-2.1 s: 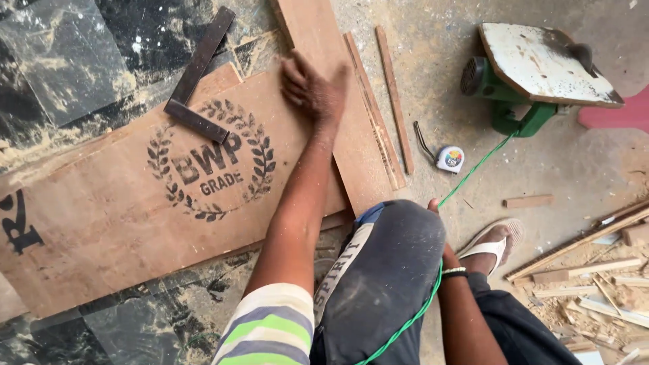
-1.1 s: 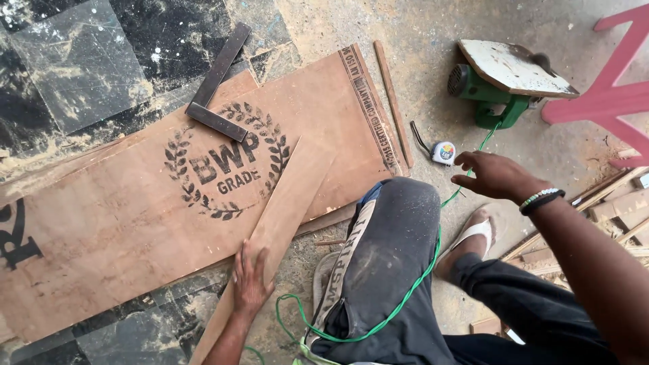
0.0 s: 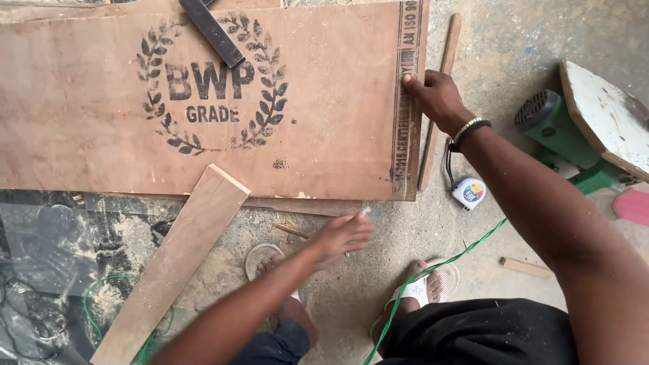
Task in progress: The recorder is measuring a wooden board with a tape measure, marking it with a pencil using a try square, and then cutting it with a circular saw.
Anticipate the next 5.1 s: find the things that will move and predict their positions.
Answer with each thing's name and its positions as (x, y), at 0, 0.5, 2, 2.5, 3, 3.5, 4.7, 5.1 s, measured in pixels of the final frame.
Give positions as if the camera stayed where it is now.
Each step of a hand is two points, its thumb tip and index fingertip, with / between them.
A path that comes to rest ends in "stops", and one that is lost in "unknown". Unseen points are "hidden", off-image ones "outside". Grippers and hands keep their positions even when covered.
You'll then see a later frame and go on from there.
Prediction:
large plywood board stamped BWP: (177, 101) (178, 78) (227, 44) stops
black try square: (203, 22) (203, 22) outside (208, 24) (194, 43) (185, 45) stops
green circular saw with white base plate: (593, 132) (593, 132) (593, 132) (643, 89) (631, 164) stops
blue and white tape measure: (467, 193) (467, 193) (467, 193) (467, 193) (467, 193) (463, 182) (343, 122) (332, 118)
left hand: (358, 213)/(362, 219) (384, 181)/(390, 189) (281, 26)/outside (262, 81)/(251, 60) (260, 96)/(249, 74) (326, 132)/(325, 115) (367, 150)/(367, 117) (355, 145)/(360, 129)
right hand: (405, 77)/(405, 87) (412, 67)/(416, 79) (559, 158)/(562, 165) (607, 123)/(617, 120) (587, 220)/(588, 219) (461, 203)/(483, 186) (371, 108)/(370, 123) (364, 122)/(370, 130)

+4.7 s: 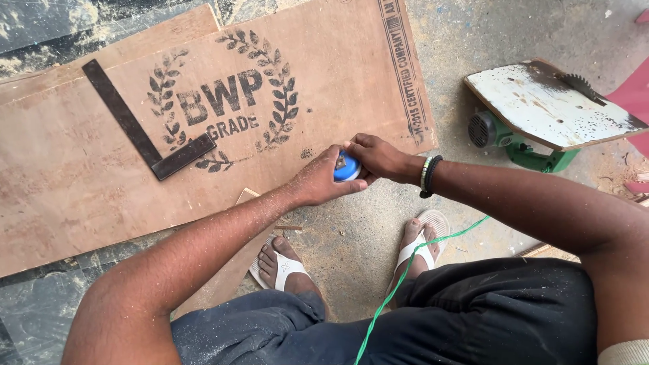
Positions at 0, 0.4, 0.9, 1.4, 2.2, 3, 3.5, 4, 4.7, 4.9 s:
large plywood board stamped BWP: (195, 127) (195, 127) (195, 127) (195, 127) (194, 135) (195, 150) (193, 161) stops
blue and white tape measure: (346, 166) (332, 166) (282, 135) (241, 109) (220, 93) (220, 91) (216, 97) (210, 103) stops
left hand: (361, 181)/(343, 149) (346, 180)/(338, 162) (294, 142)/(283, 132) (250, 106)/(247, 104) (229, 86)/(224, 83) (230, 88)/(225, 83) (230, 97)/(225, 88) (226, 99)/(222, 94) (229, 103)/(225, 95) (229, 104)/(225, 96)
right hand: (349, 142)/(349, 155) (347, 156)/(352, 161) (430, 75)/(435, 75) (415, 41)/(421, 36) (381, 81)/(391, 69) (382, 84)/(391, 71) (396, 31)/(402, 12) outside (304, 65)/(299, 65) (303, 67)/(293, 65)

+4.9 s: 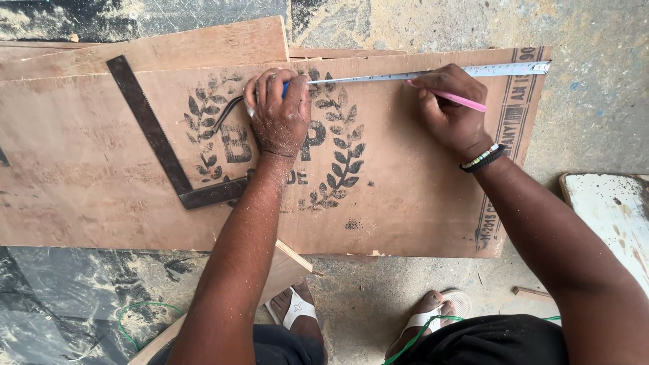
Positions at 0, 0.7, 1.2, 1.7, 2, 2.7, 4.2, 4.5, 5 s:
blue and white tape measure: (283, 88) (286, 89) (287, 90) (292, 85) (290, 82) (364, 149) (414, 286) (327, 210) (301, 210)
pink pencil: (449, 96) (452, 98) (453, 98) (480, 86) (482, 77) outside (456, 273) (557, 227) (554, 215)
left hand: (304, 88)/(303, 79) (307, 90)/(306, 78) (308, 90)/(307, 79) (311, 87)/(311, 76) (310, 84)/(310, 75) (385, 151)/(351, 96) (434, 335)/(458, 252) (339, 211)/(341, 181) (312, 198)/(314, 190)
right hand: (427, 89)/(416, 81) (428, 91)/(418, 83) (429, 92)/(418, 85) (449, 91)/(440, 98) (452, 84)/(443, 91) outside (427, 275)/(425, 255) (522, 218)/(524, 212) (521, 213)/(543, 210)

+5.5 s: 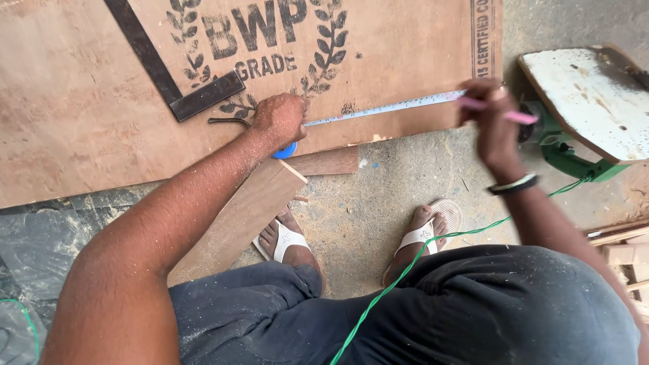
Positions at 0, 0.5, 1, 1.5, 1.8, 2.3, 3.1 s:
blue and white tape measure: (285, 147) (284, 146) (282, 147) (281, 147) (283, 141) (288, 40) outside
pink pencil: (497, 111) (413, 118) (409, 117) (409, 116) (421, 109) outside outside
left hand: (299, 132)/(299, 119) (299, 129)/(298, 117) (297, 130)/(294, 119) (296, 131)/(293, 120) (298, 123)/(294, 117) (308, 5)/(302, 6) outside
right hand: (490, 93)/(460, 95) (390, 114)/(396, 113) (387, 112)/(393, 112) (388, 110)/(392, 112) (399, 112)/(402, 113) outside outside

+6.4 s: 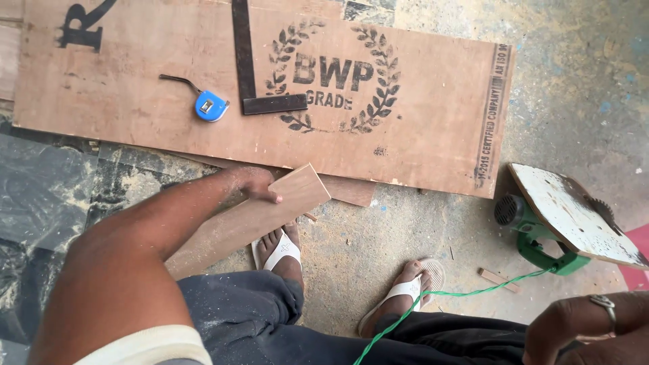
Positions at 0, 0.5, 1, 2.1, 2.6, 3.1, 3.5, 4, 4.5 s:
narrow plywood strip: (241, 223) (307, 107) (357, 84) (410, 34) (445, 10) (447, 15) (444, 13) (436, 11) (426, 12)
left hand: (279, 201)/(266, 191) (364, 20)/(341, 48) (389, 38)/(364, 24) (353, 3)/outside outside outside outside outside (351, 2)/outside

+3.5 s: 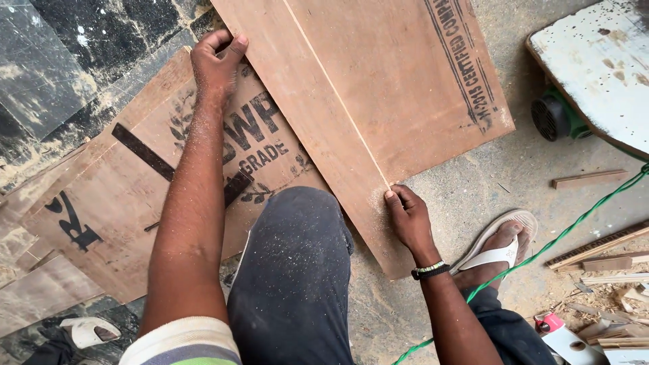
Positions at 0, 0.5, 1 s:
left hand: (248, 37)/(242, 39) (243, 46)/(239, 43) (248, 54)/(241, 52)

